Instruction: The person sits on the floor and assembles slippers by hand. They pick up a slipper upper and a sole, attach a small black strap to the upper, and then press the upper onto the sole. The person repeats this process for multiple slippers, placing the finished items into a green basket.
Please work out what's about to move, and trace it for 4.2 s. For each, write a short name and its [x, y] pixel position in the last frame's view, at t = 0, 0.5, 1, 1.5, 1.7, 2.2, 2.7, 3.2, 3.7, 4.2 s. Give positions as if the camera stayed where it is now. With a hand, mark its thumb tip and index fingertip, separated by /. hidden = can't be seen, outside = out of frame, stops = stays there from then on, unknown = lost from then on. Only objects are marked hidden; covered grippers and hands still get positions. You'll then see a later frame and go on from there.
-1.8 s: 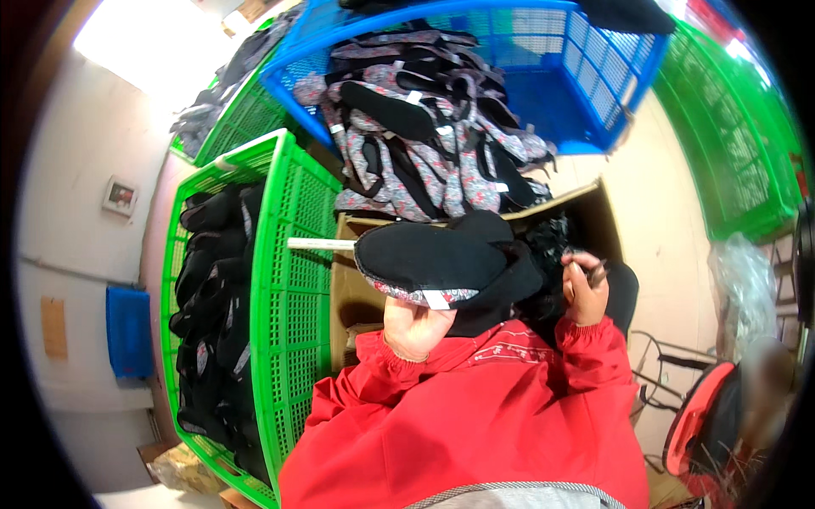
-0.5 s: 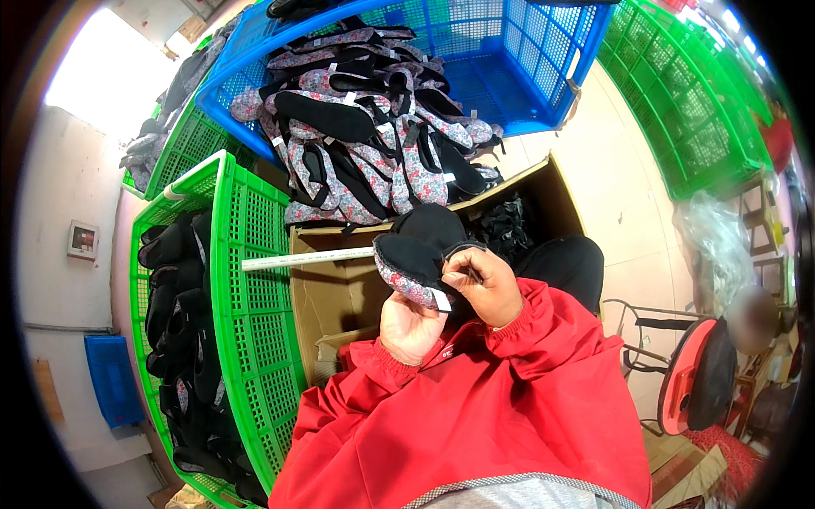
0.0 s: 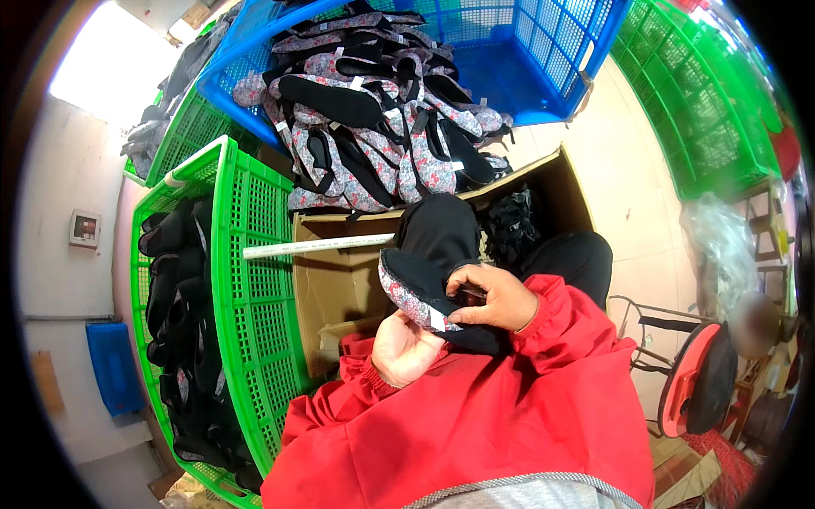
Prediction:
black slipper with floral lining: [433, 303] [427, 299] [442, 304] [441, 303] [443, 302] [446, 298] [448, 297] [450, 301] [455, 302] [460, 304]
small dark thread snips: [469, 291] [466, 286] [463, 278] [453, 288] [453, 287] [454, 281] [453, 279] [452, 280] [477, 258] [532, 232]
left hand: [412, 298]/[434, 283] [395, 295]/[405, 275] [417, 299]/[430, 288] [420, 303]/[431, 301] [423, 301]/[432, 300] [431, 293]/[434, 292] [431, 292]/[437, 291] stops
right hand: [454, 321]/[453, 292] [451, 310]/[454, 284] [460, 287]/[460, 268] [461, 299]/[452, 278] [460, 298]/[451, 278] [461, 291]/[453, 271] [460, 290]/[453, 272] [459, 288]/[452, 276] [471, 270]/[470, 251] [512, 226]/[511, 237]

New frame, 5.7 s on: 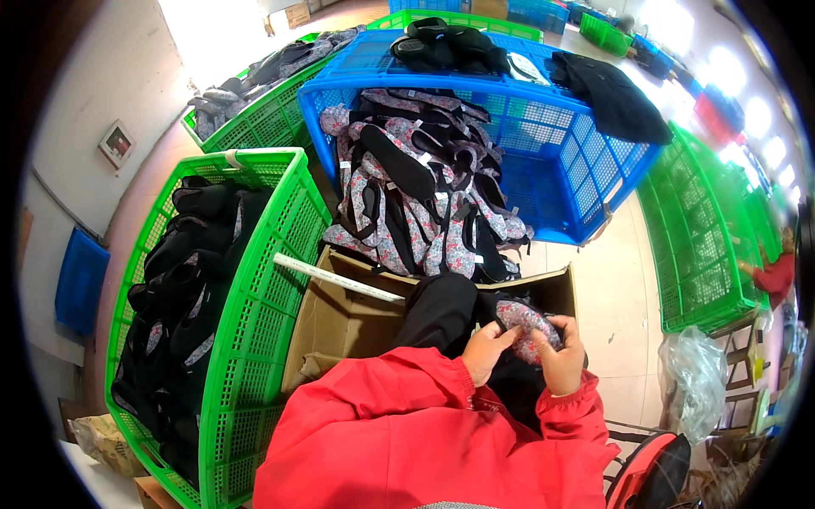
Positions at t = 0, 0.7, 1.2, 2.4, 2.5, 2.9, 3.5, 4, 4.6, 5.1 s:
black slipper with floral lining: [523, 328] [455, 352] [448, 331] [447, 320] [448, 318] [440, 309] [447, 325] [453, 321] [455, 305] [448, 315]
small dark thread snips: hidden hidden hidden [476, 307] [478, 308] [474, 326] [479, 326] [477, 327] hidden hidden
left hand: [515, 328]/[521, 324] [445, 331]/[435, 331] [436, 323]/[435, 317] [437, 342]/[427, 343] [436, 338]/[424, 336] [413, 316]/[411, 318] [430, 339]/[440, 320] [445, 326]/[452, 305] [443, 278]/[442, 278] [429, 289]/[428, 285]
right hand: [536, 333]/[547, 324] [452, 364]/[460, 353] [446, 324]/[456, 320] [454, 305]/[460, 307] [457, 305]/[461, 306] [452, 325]/[455, 311] [467, 328]/[477, 320] [469, 330]/[480, 329] [461, 326]/[470, 327] [450, 338]/[460, 338]

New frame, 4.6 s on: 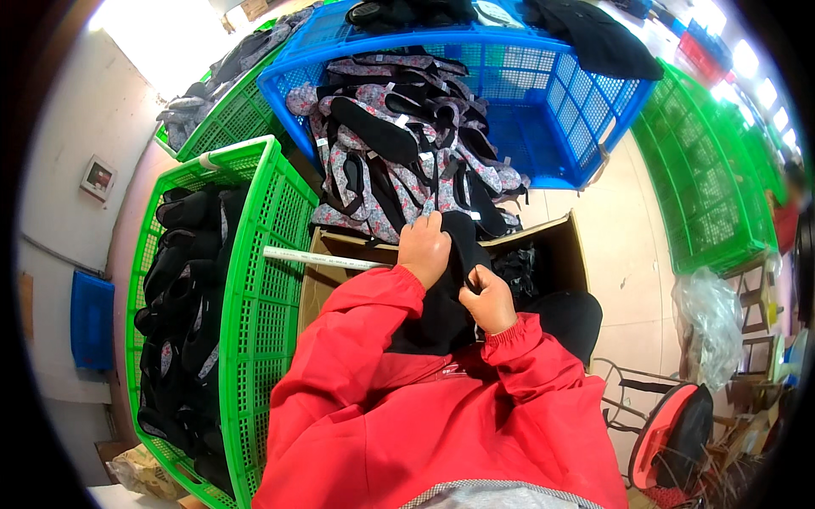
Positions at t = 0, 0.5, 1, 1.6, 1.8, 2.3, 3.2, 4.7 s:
black slipper with floral lining: [456, 270] [450, 281] [447, 284] [445, 317] [445, 317] [439, 316] [440, 311] [451, 310]
left hand: [441, 243]/[439, 242] [427, 256]/[426, 251] [424, 265]/[430, 256] [432, 274]/[432, 235] [438, 274]/[432, 238] [429, 270]/[422, 243] [403, 246]/[418, 252] [413, 259]/[416, 251]
right hand: [465, 292]/[475, 291] [456, 305]/[466, 304] [473, 306]/[483, 303] [469, 332]/[466, 319] [467, 331]/[465, 317] [465, 326]/[468, 311] [463, 298]/[458, 284] [473, 294]/[471, 283]

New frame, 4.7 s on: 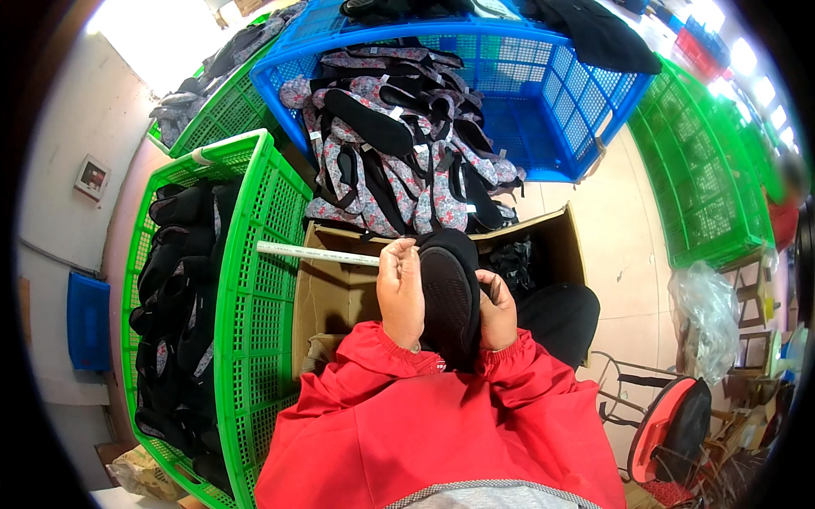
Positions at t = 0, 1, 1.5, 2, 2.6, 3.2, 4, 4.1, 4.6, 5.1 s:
black slipper with floral lining: [448, 303] [416, 299] [417, 303] [449, 271] [456, 270] [461, 311] [469, 313] [466, 316] [436, 287] [473, 262]
small dark thread snips: [490, 291] [481, 295] [469, 312] [496, 294] [502, 289] [498, 270] [490, 274] [487, 274] hidden hidden
left hand: [409, 251]/[412, 244] [403, 261]/[377, 222] [387, 255]/[384, 223] [413, 268]/[422, 248] [411, 269]/[424, 267] [454, 294]/[475, 274] [455, 293]/[473, 276] [446, 291]/[472, 277] [386, 247]/[419, 235] [466, 324]/[463, 309]
right hand: [471, 287]/[468, 276] [473, 292]/[469, 278] [451, 323]/[457, 310] [468, 299]/[477, 290] [496, 290]/[492, 277] [488, 309]/[483, 279] [492, 317]/[488, 275] [491, 327]/[487, 269] [448, 348]/[443, 285] [493, 280]/[468, 281]

